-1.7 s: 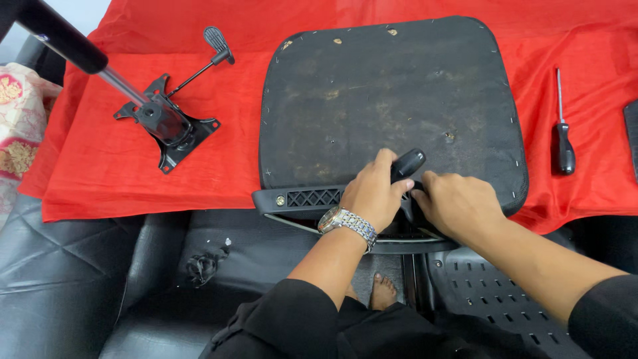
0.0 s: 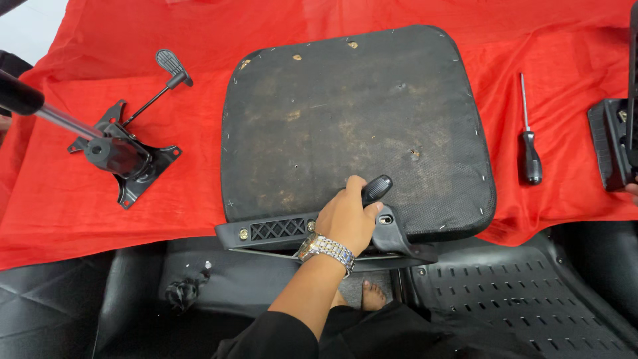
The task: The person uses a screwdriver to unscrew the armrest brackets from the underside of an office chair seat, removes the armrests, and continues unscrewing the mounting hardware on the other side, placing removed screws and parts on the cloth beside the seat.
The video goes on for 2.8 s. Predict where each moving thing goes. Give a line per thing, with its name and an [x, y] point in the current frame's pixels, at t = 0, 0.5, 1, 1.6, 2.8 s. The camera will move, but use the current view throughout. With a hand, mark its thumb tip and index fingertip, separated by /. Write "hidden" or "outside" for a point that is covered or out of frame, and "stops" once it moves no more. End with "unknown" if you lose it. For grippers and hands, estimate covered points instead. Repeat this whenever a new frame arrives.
black-handled screwdriver: [373, 191] [374, 193] [373, 195] [384, 204] [323, 223]
left hand: [378, 205]/[362, 192] [382, 205]/[364, 195] [381, 208]/[366, 194] [351, 232]/[352, 207] [329, 234]/[327, 213]

